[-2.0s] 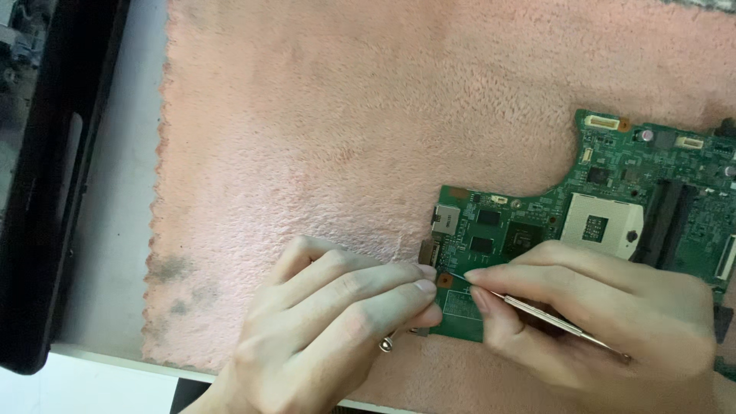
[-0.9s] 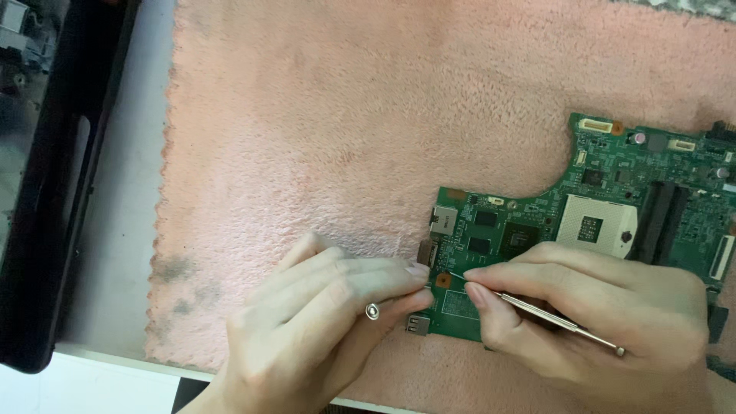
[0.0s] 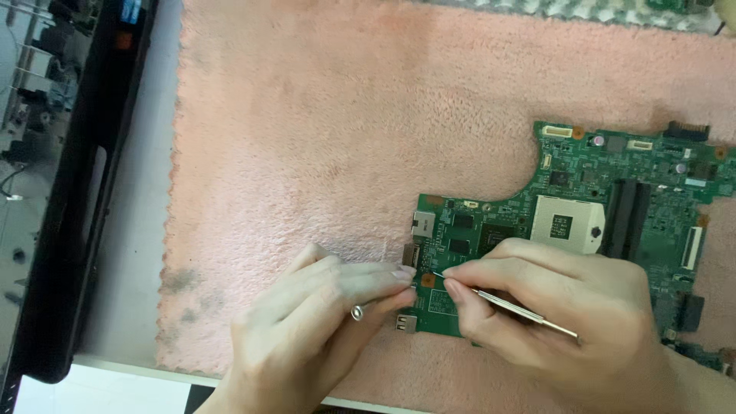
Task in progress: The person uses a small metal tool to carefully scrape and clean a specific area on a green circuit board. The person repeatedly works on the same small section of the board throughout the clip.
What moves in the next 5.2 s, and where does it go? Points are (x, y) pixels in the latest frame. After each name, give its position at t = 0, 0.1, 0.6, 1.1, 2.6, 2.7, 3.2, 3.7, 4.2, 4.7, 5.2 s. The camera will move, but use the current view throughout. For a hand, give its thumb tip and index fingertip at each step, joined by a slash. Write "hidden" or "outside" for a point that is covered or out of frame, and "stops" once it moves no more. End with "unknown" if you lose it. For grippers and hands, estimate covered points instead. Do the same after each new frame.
right hand: (447, 292)/(453, 277) (449, 289)/(458, 277) (446, 283)/(455, 275) (446, 282)/(456, 271) (448, 276)/(455, 275) (447, 278)/(455, 275) (446, 278)/(451, 272) (449, 277)/(453, 273) stops

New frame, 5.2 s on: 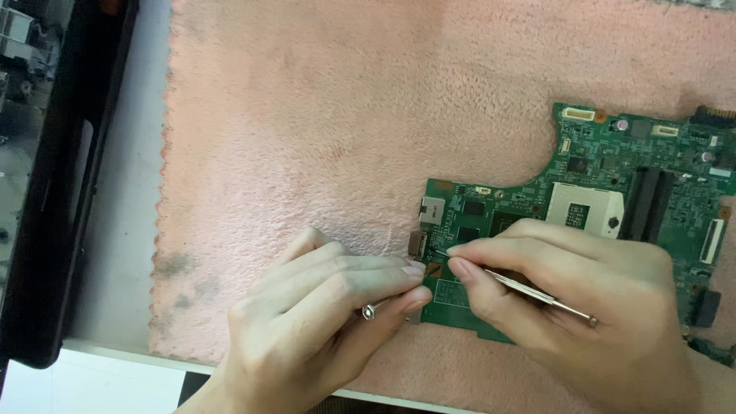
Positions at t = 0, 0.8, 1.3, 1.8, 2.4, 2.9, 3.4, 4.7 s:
silver precision screwdriver: (374, 309) (374, 308) (372, 308) (372, 309) (372, 309) (373, 321) (370, 315) (368, 290)
left hand: (422, 297)/(413, 282) (423, 298)/(412, 282) (421, 297)/(413, 282) (423, 298)/(412, 282) (422, 297)/(410, 280) (420, 294)/(410, 274) (416, 291)/(406, 275) (408, 282)/(400, 271)

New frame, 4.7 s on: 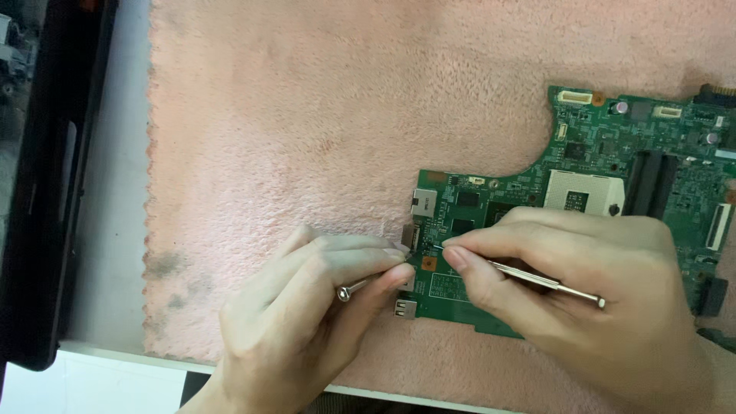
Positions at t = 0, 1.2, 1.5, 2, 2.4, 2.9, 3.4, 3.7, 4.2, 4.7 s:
silver precision screwdriver: (519, 274) (519, 273) (520, 274) (522, 274) (520, 274) (523, 274) (525, 278) (520, 279) (515, 281) (507, 293)
right hand: (453, 258)/(456, 255) (450, 254)/(456, 255) (453, 253)/(458, 259) (453, 255)/(459, 259) (451, 256)/(458, 257) (454, 251)/(461, 256) (450, 259)/(458, 254) (449, 254)/(456, 247) (449, 262)/(447, 248) (445, 273)/(447, 255)

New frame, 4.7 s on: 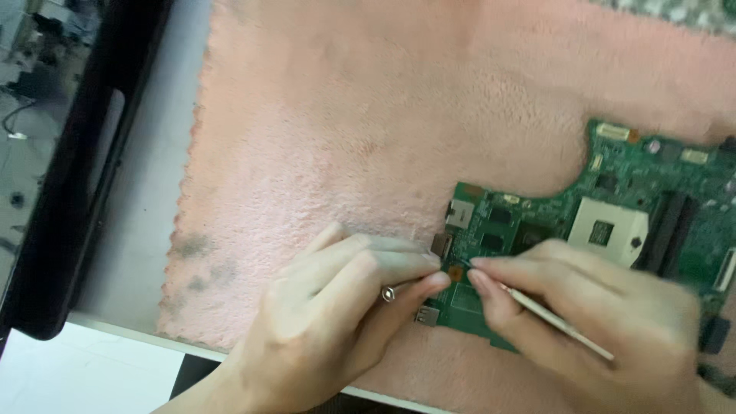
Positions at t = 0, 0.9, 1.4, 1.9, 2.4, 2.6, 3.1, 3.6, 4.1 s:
silver precision screwdriver: (537, 309) (545, 299) (541, 296) (541, 297) (542, 296) (544, 295) (539, 292) (552, 293) (543, 295)
silver precision screwdriver: (398, 290) (392, 291) (394, 288) (393, 288) (393, 287) (394, 287) (391, 276) (391, 272) (391, 284)
left hand: (435, 285)/(426, 272) (430, 284)/(425, 267) (434, 285)/(424, 266) (433, 282)/(424, 265) (435, 283)/(425, 264) (435, 281)/(426, 264) (428, 276)/(430, 261) (432, 273)/(433, 258) (432, 278)/(428, 264)
right hand: (477, 284)/(479, 267) (482, 256)/(481, 255) (481, 262)/(486, 257) (482, 264)/(488, 258) (482, 256)/(488, 255) (484, 259)/(484, 249) (480, 263)/(480, 254) (486, 260)/(489, 252) (482, 259)/(473, 249)

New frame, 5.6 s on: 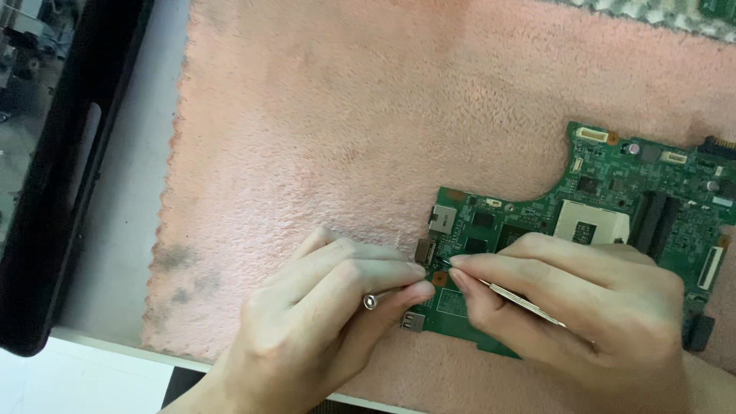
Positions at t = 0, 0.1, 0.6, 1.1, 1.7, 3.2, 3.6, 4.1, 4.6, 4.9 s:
right hand: (457, 268)/(456, 257) (461, 265)/(463, 261) (462, 263)/(464, 258) (461, 258)/(466, 258) (463, 261)/(464, 255) (466, 257)/(469, 253) (464, 260)/(467, 252) (464, 257)/(470, 250) stops

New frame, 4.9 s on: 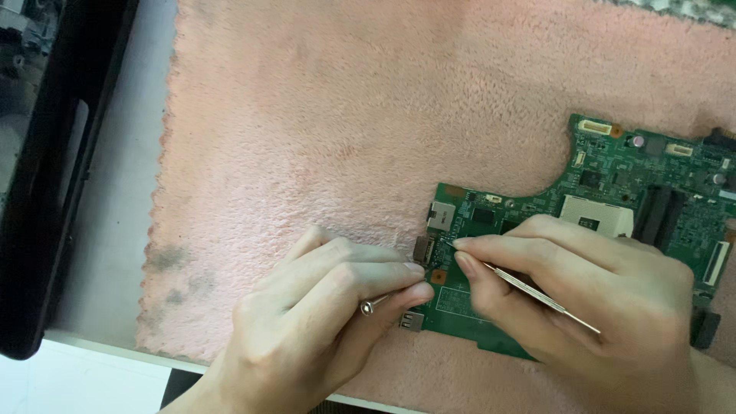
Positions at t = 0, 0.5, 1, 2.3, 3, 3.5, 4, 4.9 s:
silver precision screwdriver: (522, 285) (522, 284) (521, 285) (529, 283) (565, 279) (588, 277) (538, 321) (516, 318)
silver precision screwdriver: (374, 305) (373, 305) (373, 305) (373, 307) (370, 311) (378, 299) (372, 292) (395, 287)
left hand: (421, 295)/(413, 279) (421, 294)/(413, 279) (420, 297)/(413, 279) (421, 295)/(413, 279) (419, 296)/(414, 278) (427, 286)/(414, 274) (432, 286)/(416, 270) (438, 284)/(427, 271)
right hand: (466, 251)/(468, 246) (464, 249)/(469, 245) (463, 249)/(468, 244) (469, 242)/(478, 241) (667, 206)/(639, 165) (552, 268)/(554, 257) (496, 314)/(510, 299) (471, 301)/(493, 283)

